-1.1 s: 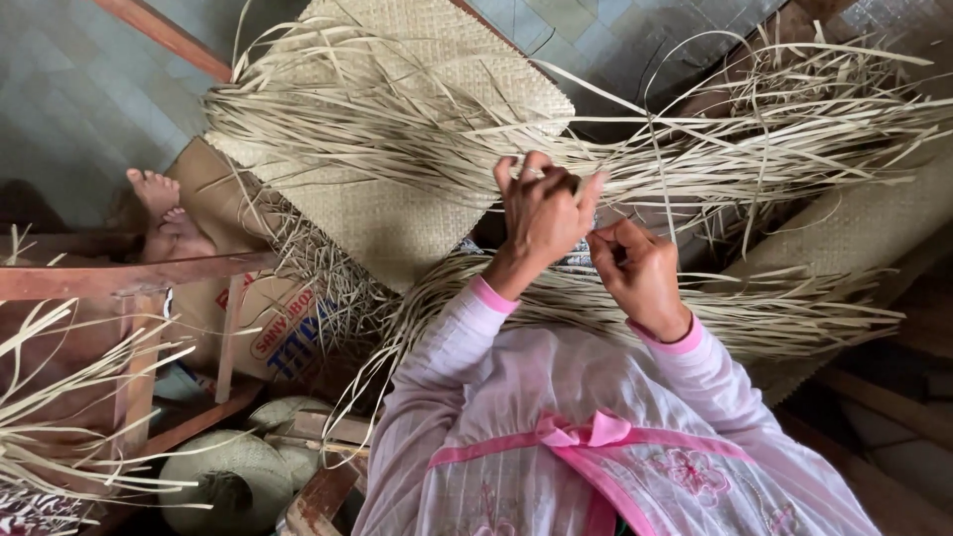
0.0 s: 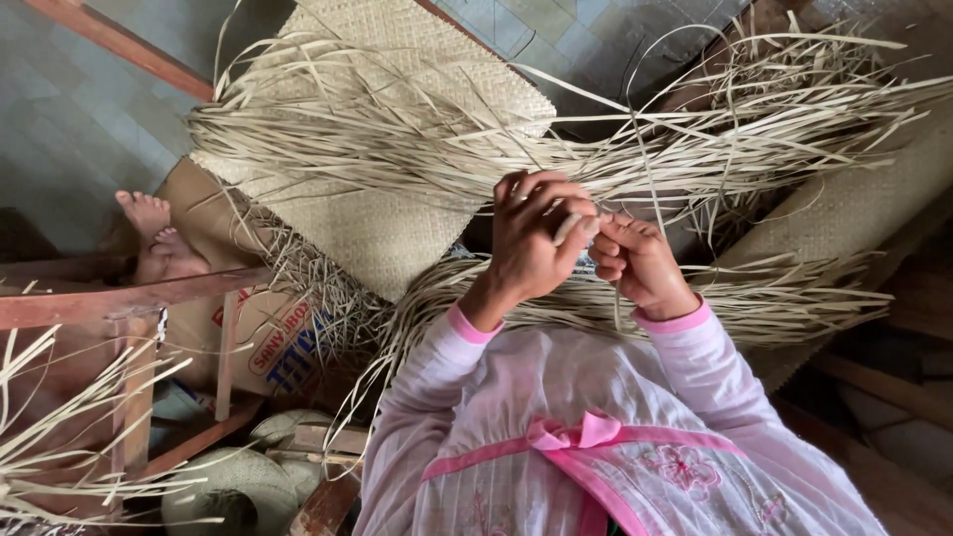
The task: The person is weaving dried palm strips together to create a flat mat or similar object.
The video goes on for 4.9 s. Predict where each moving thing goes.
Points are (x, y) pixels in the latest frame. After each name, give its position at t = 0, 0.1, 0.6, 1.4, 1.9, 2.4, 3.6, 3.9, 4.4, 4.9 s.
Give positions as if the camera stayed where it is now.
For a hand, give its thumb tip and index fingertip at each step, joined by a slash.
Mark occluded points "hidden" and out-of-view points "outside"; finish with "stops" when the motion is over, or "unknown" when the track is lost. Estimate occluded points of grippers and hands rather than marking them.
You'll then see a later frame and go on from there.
flat wooden scraper: (567, 228) (575, 214) (571, 200) (460, 130) (548, 210) (578, 212) (663, 112) (678, 123) (528, 94) (537, 183)
single dried palm strip: (603, 223) (605, 225) (585, 227) (560, 225) (604, 220) (597, 253) (827, 166) (843, 176) (635, 141) (553, 208)
left hand: (595, 212)/(579, 219) (603, 203)/(578, 217) (600, 192)/(575, 207) (477, 117)/(467, 142) (576, 196)/(566, 215) (605, 205)/(591, 223) (639, 15)/(676, 47) (700, 59)/(709, 67) (560, 71)/(590, 78) (563, 184)/(539, 198)
right hand: (608, 214)/(599, 228) (597, 219)/(594, 238) (580, 243)/(579, 248) (638, 276)/(641, 284) (619, 234)/(618, 235) (586, 256)/(589, 262) (816, 241)/(808, 250) (822, 245)/(815, 249) (651, 189)/(646, 191) (545, 222)/(547, 229)

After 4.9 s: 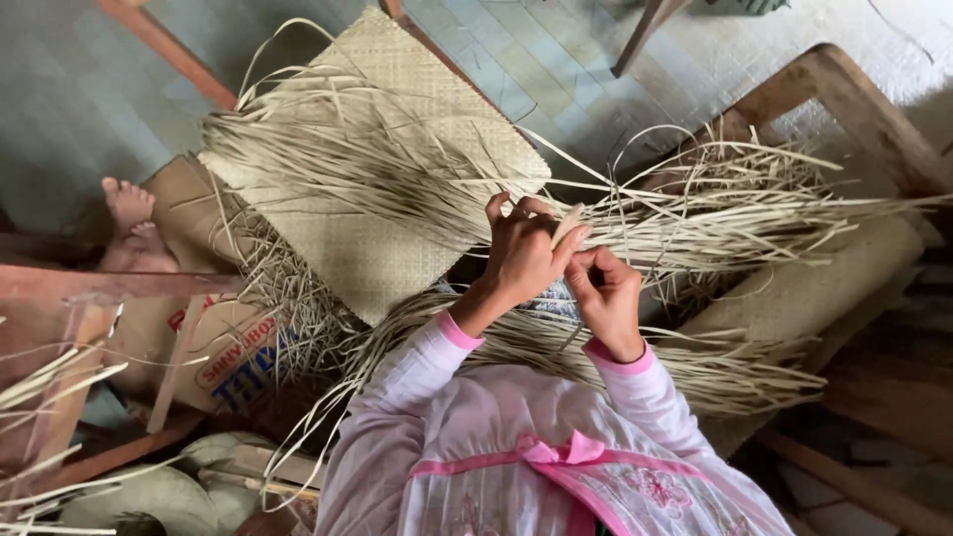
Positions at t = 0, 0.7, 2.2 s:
flat wooden scraper: (566, 225) (535, 203) hidden
single dried palm strip: (575, 250) (562, 235) (514, 255)
left hand: (592, 229)/(563, 240) (559, 205)/(533, 230) (467, 237)/(474, 227)
right hand: (563, 263)/(563, 269) (567, 247)/(563, 245) (551, 264)/(549, 265)

